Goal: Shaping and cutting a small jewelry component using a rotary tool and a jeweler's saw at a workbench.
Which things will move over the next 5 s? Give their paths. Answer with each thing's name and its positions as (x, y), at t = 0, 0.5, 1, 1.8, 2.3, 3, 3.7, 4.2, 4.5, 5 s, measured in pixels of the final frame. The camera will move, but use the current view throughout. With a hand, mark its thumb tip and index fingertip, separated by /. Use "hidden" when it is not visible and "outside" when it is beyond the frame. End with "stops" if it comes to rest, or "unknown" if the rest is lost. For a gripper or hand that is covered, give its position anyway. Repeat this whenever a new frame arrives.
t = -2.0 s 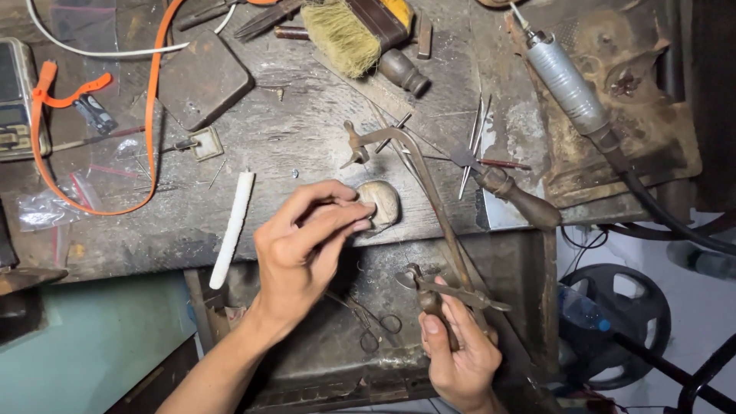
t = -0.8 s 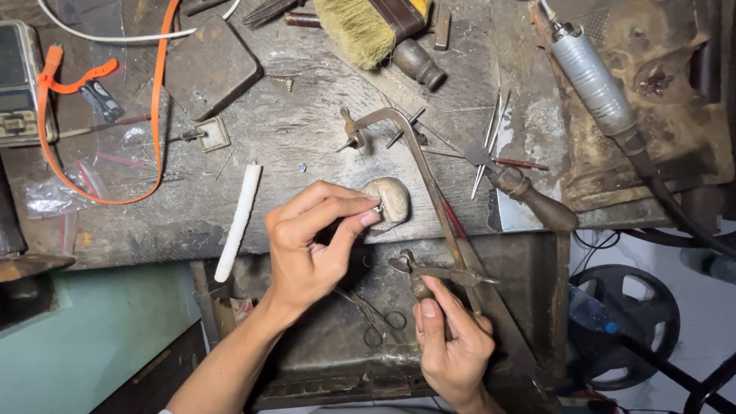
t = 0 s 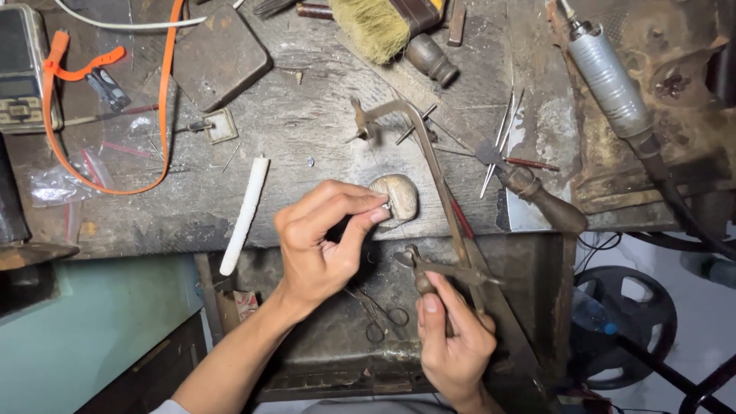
jeweler's saw with wooden handle: (445, 202) (450, 224) (446, 207) (463, 222) (457, 199) (458, 206) (460, 211) (457, 198) stops
right hand: (429, 302)/(430, 279) (434, 313)/(435, 291) (430, 304)/(429, 281) (435, 318)/(434, 294) (431, 305)/(430, 279) (431, 308)/(429, 280) (435, 314)/(431, 283) (428, 304)/(425, 273) (436, 301)/(434, 268) (431, 305)/(429, 277)

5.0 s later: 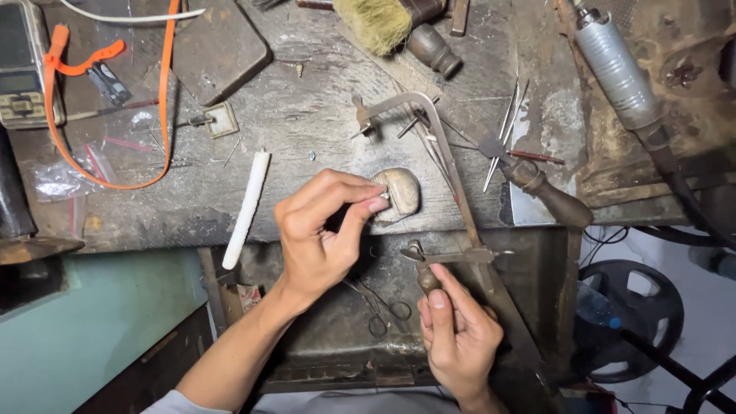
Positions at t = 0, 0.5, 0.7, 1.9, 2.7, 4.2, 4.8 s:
jeweler's saw with wooden handle: (458, 190) (464, 207) stops
right hand: (435, 298)/(433, 271) (438, 312)/(436, 280) (440, 315)/(436, 281) (434, 316)/(432, 278) (440, 317)/(437, 283) stops

